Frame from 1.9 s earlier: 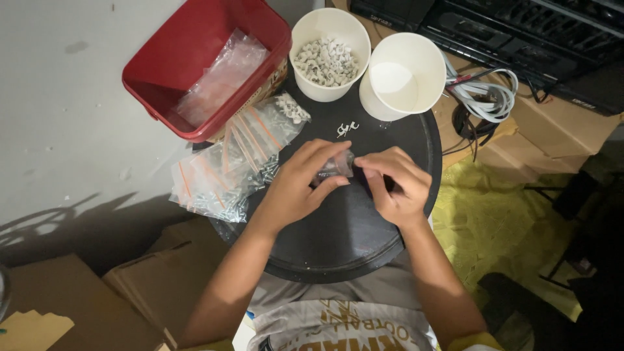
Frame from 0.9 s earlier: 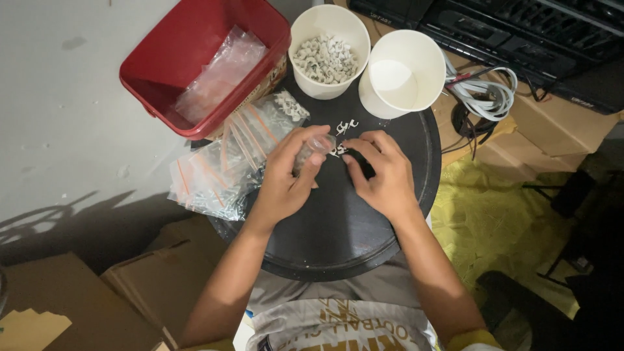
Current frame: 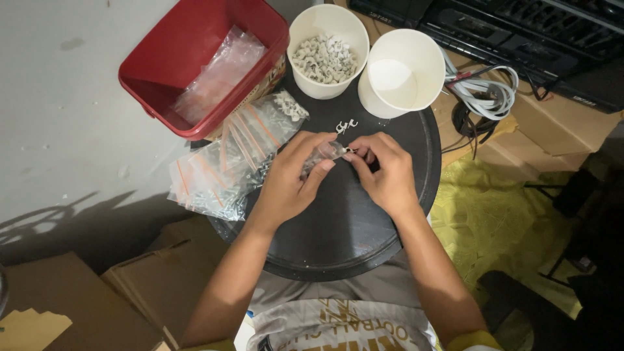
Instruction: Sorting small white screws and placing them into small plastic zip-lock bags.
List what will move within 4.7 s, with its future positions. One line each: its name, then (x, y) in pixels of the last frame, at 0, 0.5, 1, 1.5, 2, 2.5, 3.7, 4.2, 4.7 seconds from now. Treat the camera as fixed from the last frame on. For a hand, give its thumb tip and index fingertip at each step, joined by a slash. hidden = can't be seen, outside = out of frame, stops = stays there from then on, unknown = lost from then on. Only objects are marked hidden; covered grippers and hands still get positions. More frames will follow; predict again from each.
small clear zip-lock bag: (325, 154) (326, 154) (334, 160) (307, 148) (333, 162) (318, 151) (323, 151) (309, 148) (333, 156)
small white nail clip: (353, 123) (353, 123) (353, 123) (353, 123) (353, 123) (353, 123) (353, 123) (352, 138) hidden
left hand: (332, 159)/(338, 136) (333, 157)/(339, 133) (346, 172)/(345, 142) (295, 148)/(321, 124) (345, 176)/(344, 143) (315, 157)/(332, 134) (321, 158)/(336, 135) (295, 145)/(319, 124) (341, 170)/(342, 138)
right hand: (349, 154)/(352, 147) (360, 148)/(359, 144) (360, 153)/(354, 154) (349, 161)/(346, 156) (366, 151)/(359, 152) (349, 157)/(345, 144) (361, 145)/(359, 123) (355, 137)/(358, 136) (352, 151)/(344, 147)

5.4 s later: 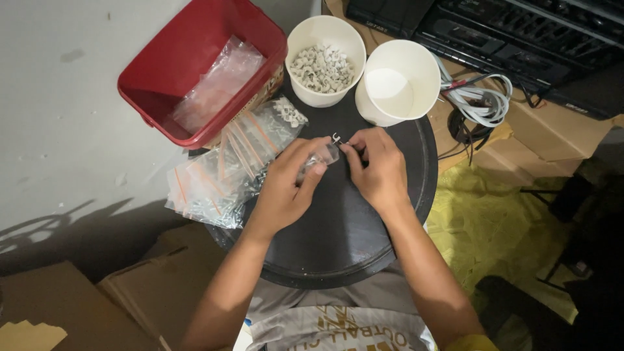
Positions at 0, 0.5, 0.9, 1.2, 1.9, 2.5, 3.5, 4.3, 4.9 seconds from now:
small clear zip-lock bag: (321, 158) (328, 162) (317, 154) (323, 157) (325, 158) (318, 153) (320, 154) (333, 166) (333, 167)
left hand: (324, 162)/(333, 140) (336, 172)/(337, 145) (312, 159)/(327, 137) (326, 162)/(331, 140) (328, 165)/(333, 144) (318, 156)/(326, 139) (316, 155)/(326, 139) (324, 168)/(342, 158) (332, 169)/(338, 157)
right hand: (346, 145)/(353, 142) (356, 149)/(349, 146) (336, 146)/(337, 139) (338, 155)/(344, 152) (344, 153)/(345, 145) (343, 151)/(339, 129) (339, 149)/(343, 151) (351, 160)/(343, 150) (351, 159)/(346, 160)

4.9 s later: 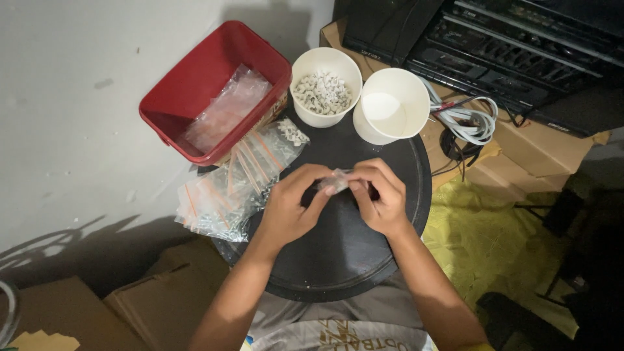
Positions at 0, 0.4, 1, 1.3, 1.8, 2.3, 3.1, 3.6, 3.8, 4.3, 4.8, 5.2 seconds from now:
small clear zip-lock bag: (334, 182) (344, 188) (340, 192) (338, 192) (338, 192) (336, 200) (338, 197) (334, 194) (331, 186) (277, 135) (283, 133) (283, 133)
left hand: (334, 184)/(339, 174) (337, 188)/(339, 185) (339, 188)/(341, 187) (333, 186)/(335, 186) (333, 187)/(334, 186) (336, 191)/(337, 191) (334, 188)/(337, 187) (329, 186)/(337, 185) (319, 180)/(329, 179) (274, 156)/(285, 151) (270, 169)/(277, 161) (299, 187)/(311, 175)
right hand: (351, 175)/(346, 176) (354, 179)/(362, 173) (349, 182)/(348, 183) (346, 182)/(348, 184) (347, 180)/(349, 184) (342, 186)/(339, 190) (345, 186)/(344, 187) (339, 189)/(341, 181) (328, 186)/(329, 179) (292, 153)/(288, 141) (313, 172)/(307, 159) (342, 133)/(339, 127)

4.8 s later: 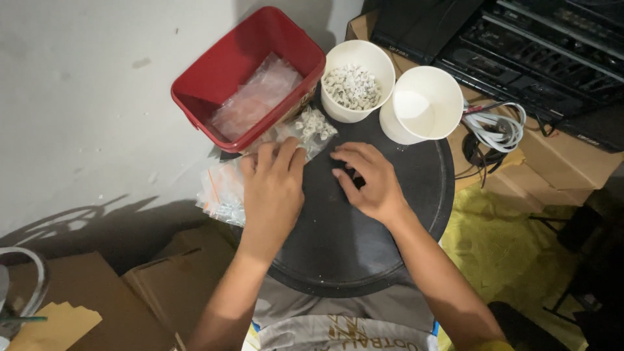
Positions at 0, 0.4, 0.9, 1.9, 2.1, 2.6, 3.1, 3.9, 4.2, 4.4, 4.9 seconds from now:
handful of small white clips: hidden hidden hidden hidden hidden (370, 57) (365, 58) (359, 59) (380, 40) (406, 79) (388, 166)
left hand: (295, 162)/(302, 154) (324, 181)/(337, 170) (330, 187)/(343, 189) (328, 187)/(341, 187) (328, 184)/(341, 187) (323, 186)/(340, 184) (327, 183)/(340, 187) (324, 182)/(340, 186) (327, 182)/(340, 185) stops
right hand: (336, 167)/(332, 153) (374, 130)/(372, 123) (342, 104)/(316, 74) (343, 106)/(332, 86) (346, 108)/(337, 93) (368, 70)/(361, 64) (340, 106)/(323, 84) (354, 69)/(348, 65) (368, 51)/(372, 44) (398, 89)/(395, 79) (396, 172)/(388, 155)

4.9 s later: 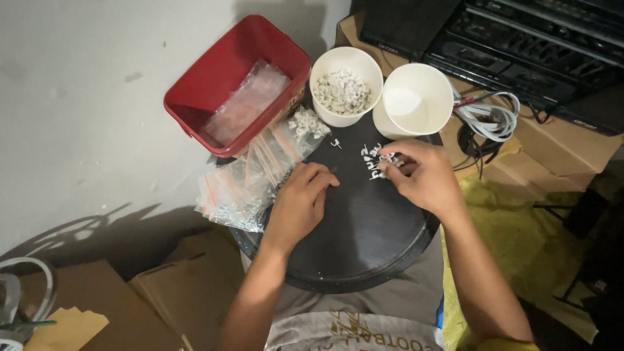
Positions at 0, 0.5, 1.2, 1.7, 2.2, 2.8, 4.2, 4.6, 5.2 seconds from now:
small white nail clip: hidden hidden hidden hidden (398, 191) (340, 197) (332, 197) stops
small white nail clip: hidden hidden hidden (402, 172) (406, 173) (406, 173) (397, 189) (343, 192) (343, 188)
right hand: (389, 167)/(379, 151) (412, 167)/(407, 157) (390, 179)/(385, 165) (406, 180)/(408, 167) (411, 186)/(411, 179) (345, 203)/(343, 194) (397, 190)/(397, 188) (348, 198)/(343, 189) (397, 174)/(393, 172)

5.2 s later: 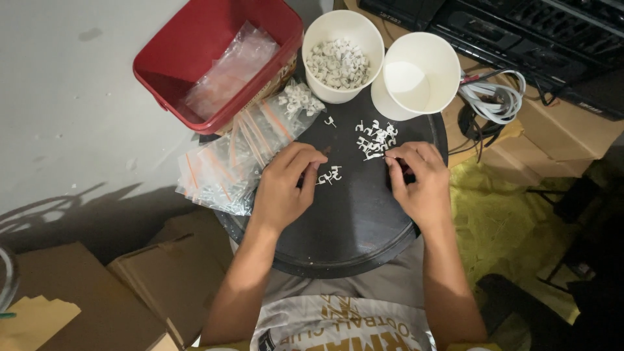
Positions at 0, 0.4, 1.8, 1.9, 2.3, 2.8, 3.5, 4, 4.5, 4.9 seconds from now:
small white nail clip: hidden hidden (365, 159) (361, 163) (331, 174) (331, 174) hidden hidden hidden hidden
small white nail clip: hidden hidden hidden hidden (380, 149) (372, 154) (344, 178) stops
small white nail clip: hidden hidden hidden hidden hidden hidden hidden (393, 137) (400, 143) (384, 163)
right hand: (392, 155)/(388, 153) (381, 160)/(378, 156) (368, 164)/(370, 154) (365, 168)/(367, 160) (361, 169)/(356, 168) (380, 158)/(379, 155) (396, 149)/(396, 138) (396, 143)/(396, 135) (399, 146)/(402, 135) (384, 174)/(386, 170)

